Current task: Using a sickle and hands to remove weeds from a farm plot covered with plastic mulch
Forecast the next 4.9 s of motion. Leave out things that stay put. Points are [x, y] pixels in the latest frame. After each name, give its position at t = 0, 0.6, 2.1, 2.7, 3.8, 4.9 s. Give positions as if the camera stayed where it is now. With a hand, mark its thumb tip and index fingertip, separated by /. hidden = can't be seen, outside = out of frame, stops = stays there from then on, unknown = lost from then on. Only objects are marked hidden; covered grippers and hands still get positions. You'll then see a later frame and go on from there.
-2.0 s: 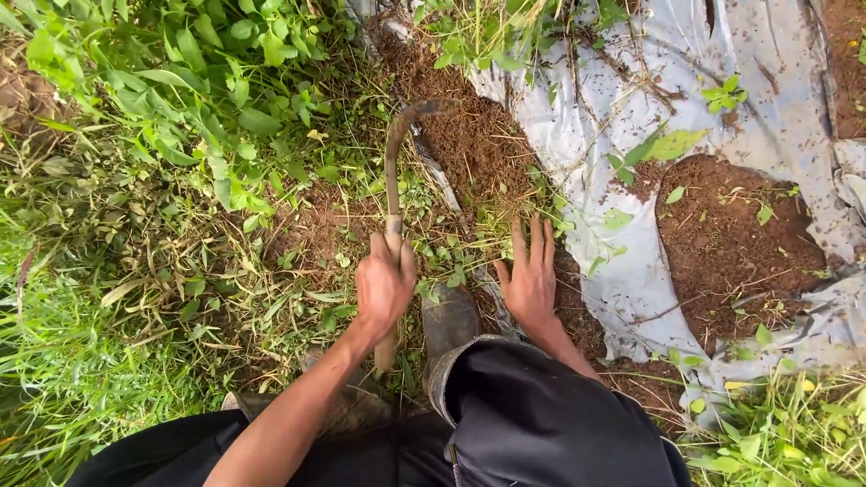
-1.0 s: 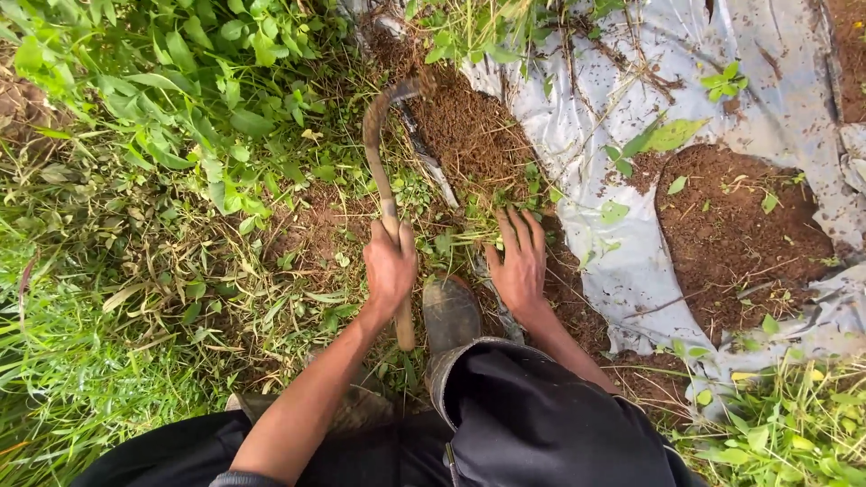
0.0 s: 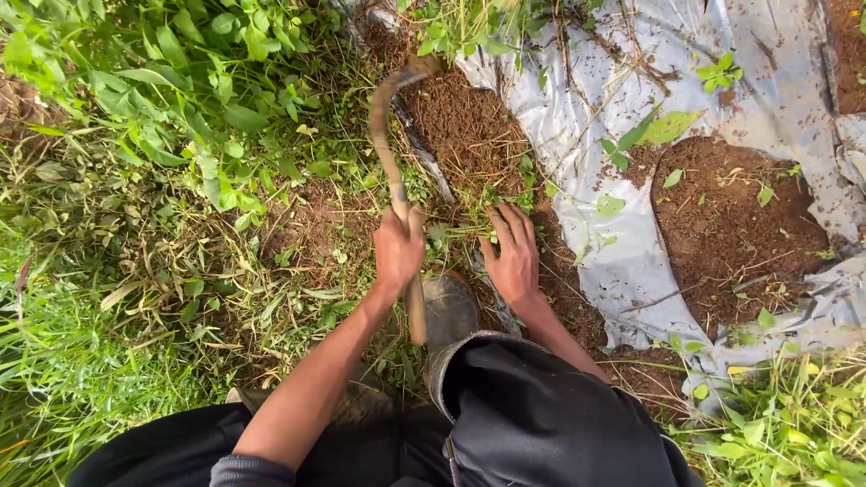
sickle with wooden handle: [399, 200] [423, 231] [334, 133] [333, 79] [373, 126] [380, 117]
small bunch of thin-stemmed weeds: [490, 216] [481, 218] [454, 244] stops
left hand: [418, 218]/[418, 226] [433, 250]/[431, 257] [359, 161]/[356, 177] [357, 111]/[358, 127] [362, 156]/[334, 166] [393, 147]/[383, 154]
right hand: [483, 236]/[488, 208] [484, 234]/[489, 209] [465, 218]/[442, 185] [453, 168]/[467, 147] [263, 216]/[247, 204] [503, 236]/[474, 201]

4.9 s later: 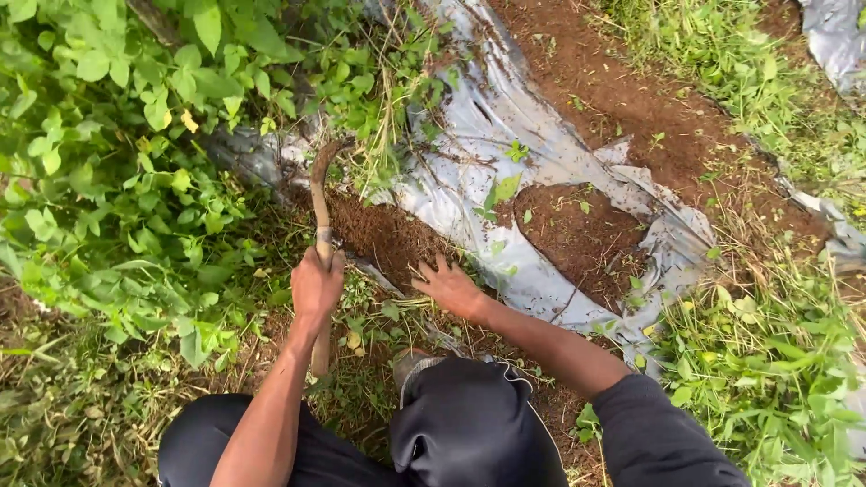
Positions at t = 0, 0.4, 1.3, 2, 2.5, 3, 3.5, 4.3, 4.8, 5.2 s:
sickle with wooden handle: [325, 238] [333, 246] [338, 242] [269, 243] [214, 259] [225, 261] [137, 276] outside outside [145, 483]
small bunch of thin-stemmed weeds: [410, 303] [461, 317] outside hidden hidden hidden hidden hidden hidden hidden
bunch of broad-leaved weeds: [203, 329] [203, 329] [203, 329] [203, 329] [203, 329] [203, 329] [203, 329] [203, 329] [186, 234] [219, 273]
thin brown twig: hidden hidden hidden hidden hidden hidden [425, 248] [233, 371] hidden hidden
left hand: [340, 255]/[334, 264] [348, 251]/[341, 260] [356, 236]/[343, 257] [299, 249]/[297, 260] [251, 261]/[249, 268] [263, 268]/[261, 272] [186, 275]/[187, 286] outside outside [185, 478]/outside
right hand: [445, 300]/[413, 281] [465, 330]/[460, 298] [780, 381]/[832, 370] [642, 319]/[679, 300] [460, 261]/[460, 251] [471, 232]/[466, 229] [436, 251]/[430, 246] [290, 344]/[266, 346] [233, 253]/[214, 254] [261, 276]/[251, 281]

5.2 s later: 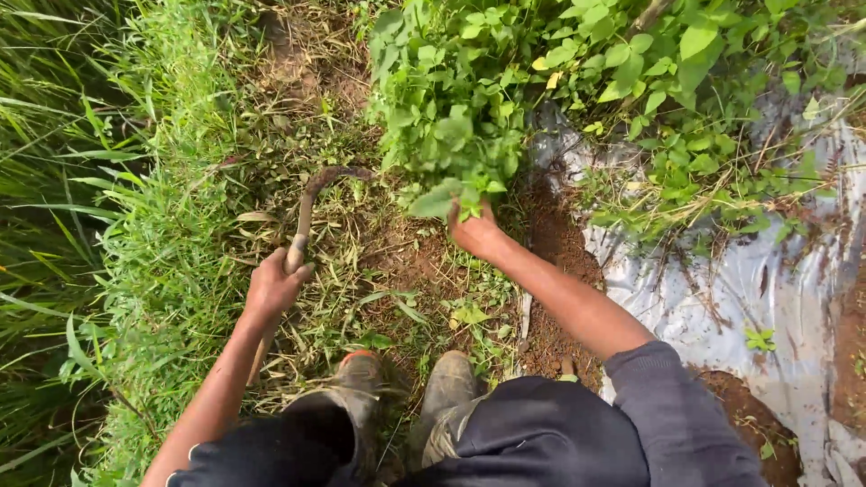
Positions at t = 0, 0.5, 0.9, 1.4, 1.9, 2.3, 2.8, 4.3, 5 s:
sickle with wooden handle: [299, 245] [332, 257] [398, 229] [409, 242] [419, 243] [413, 249] [419, 243] [427, 222] [430, 249]
bunch of broad-leaved weeds: [457, 183] [442, 168] [501, 195] [491, 206] [487, 216] [483, 216] [491, 213] [494, 280] [473, 334]
left hand: [316, 268]/[302, 269] [342, 268]/[339, 276] [404, 245]/[395, 253] [421, 253]/[413, 265] [423, 256]/[419, 264] [424, 259]/[413, 266] [424, 256]/[418, 262] [428, 236]/[421, 243] [431, 261]/[424, 270]
right hand: [465, 211]/[455, 207] [439, 213]/[448, 224] [462, 206]/[471, 214] [466, 212]/[467, 226] [470, 223]/[481, 206] [470, 233]/[477, 221] [468, 234]/[472, 225] [477, 294]/[483, 286] [449, 361]/[454, 358]

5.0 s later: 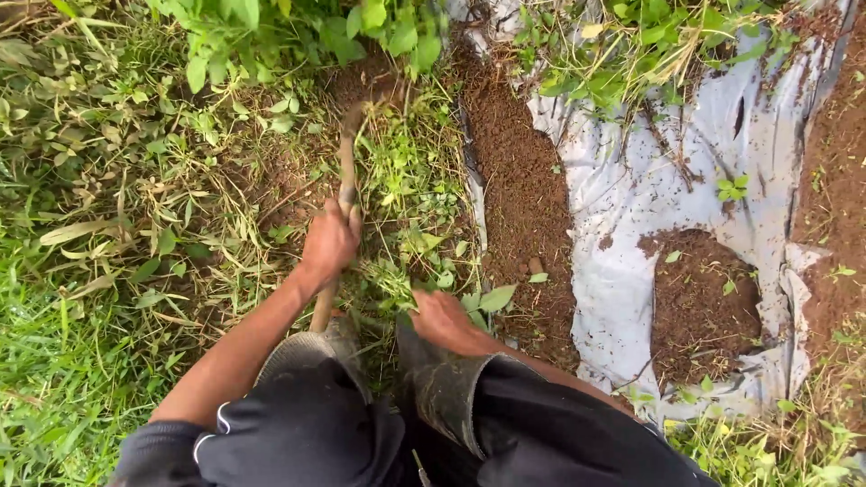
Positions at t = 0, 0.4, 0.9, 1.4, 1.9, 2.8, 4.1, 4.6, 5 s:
sickle with wooden handle: [348, 193] [321, 155] [357, 215] [314, 169] [344, 208] [256, 188] [341, 218] [330, 189] [340, 198]
left hand: [355, 209]/[351, 220] [344, 181]/[332, 196] [361, 211]/[348, 222] [331, 183]/[315, 193] [363, 218]/[350, 237] [289, 204]/[283, 207] [300, 210]/[299, 203] [319, 213]/[308, 205] [328, 218]/[325, 216]

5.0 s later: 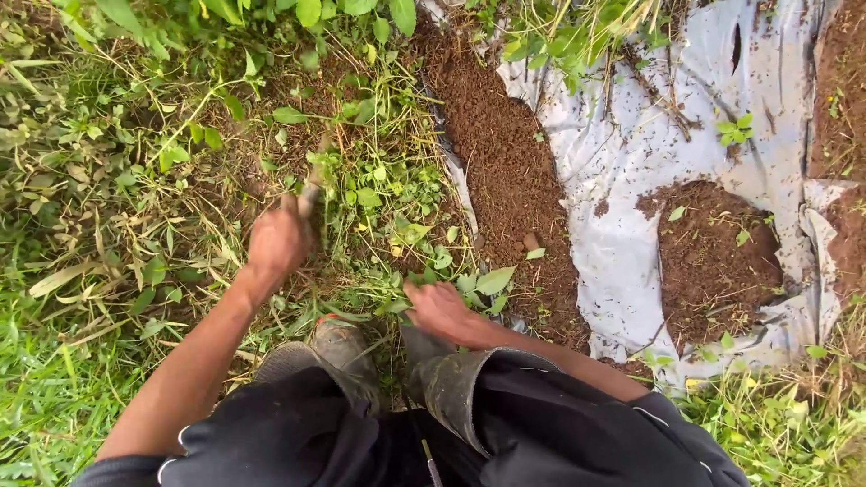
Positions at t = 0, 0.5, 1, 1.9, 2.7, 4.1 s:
sickle with wooden handle: [309, 198] [232, 158] [230, 157] [297, 227] [305, 266] [254, 175]
bunch of broad-leaved weeds: [433, 285] [433, 282] [434, 281] [428, 287] [429, 286] [445, 272]
left hand: [299, 221]/[296, 219] [260, 197]/[252, 196] [273, 198]/[260, 197] [286, 238]/[280, 237] [295, 290]/[289, 287] [277, 220]/[268, 208]
right hand: [409, 317]/[408, 291] [408, 316]/[408, 294] [408, 317]/[407, 295] [406, 317]/[405, 293] [408, 317]/[408, 297] [424, 295]/[420, 271]

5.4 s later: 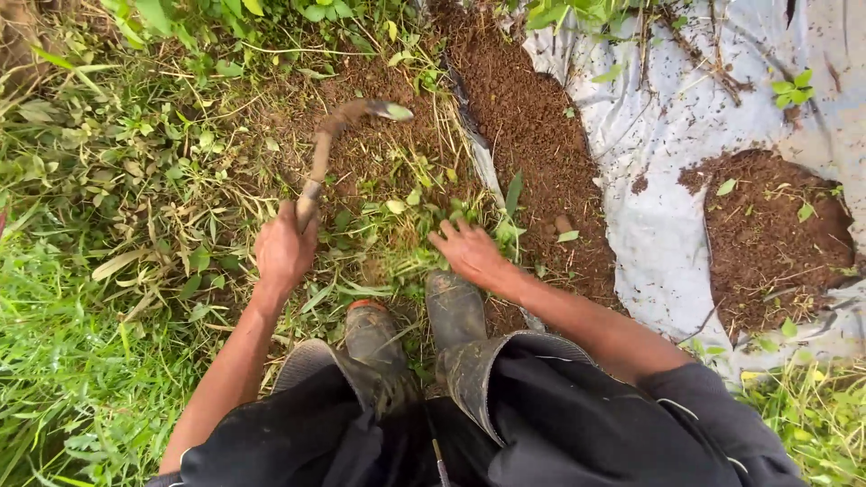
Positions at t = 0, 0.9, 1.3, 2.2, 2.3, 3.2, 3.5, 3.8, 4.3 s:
sickle with wooden handle: [311, 191] [276, 212] [294, 210] [305, 197] [324, 200] [371, 235] [313, 167] [318, 177] [325, 200]
bunch of broad-leaved weeds: [460, 233] [471, 242] stops
left hand: [313, 214]/[306, 218] [303, 234]/[295, 228] [311, 236]/[307, 234] [325, 213]/[324, 226] [341, 217]/[337, 226] [354, 219]/[347, 230] [327, 172]/[328, 186] [335, 194]/[332, 207] [338, 214]/[333, 223]
right hand: [451, 243]/[431, 230] [469, 252]/[446, 250] [468, 241]/[449, 241] [469, 244]/[450, 242] [470, 243]/[450, 240] [469, 252]/[449, 245] [466, 253]/[450, 246] stops

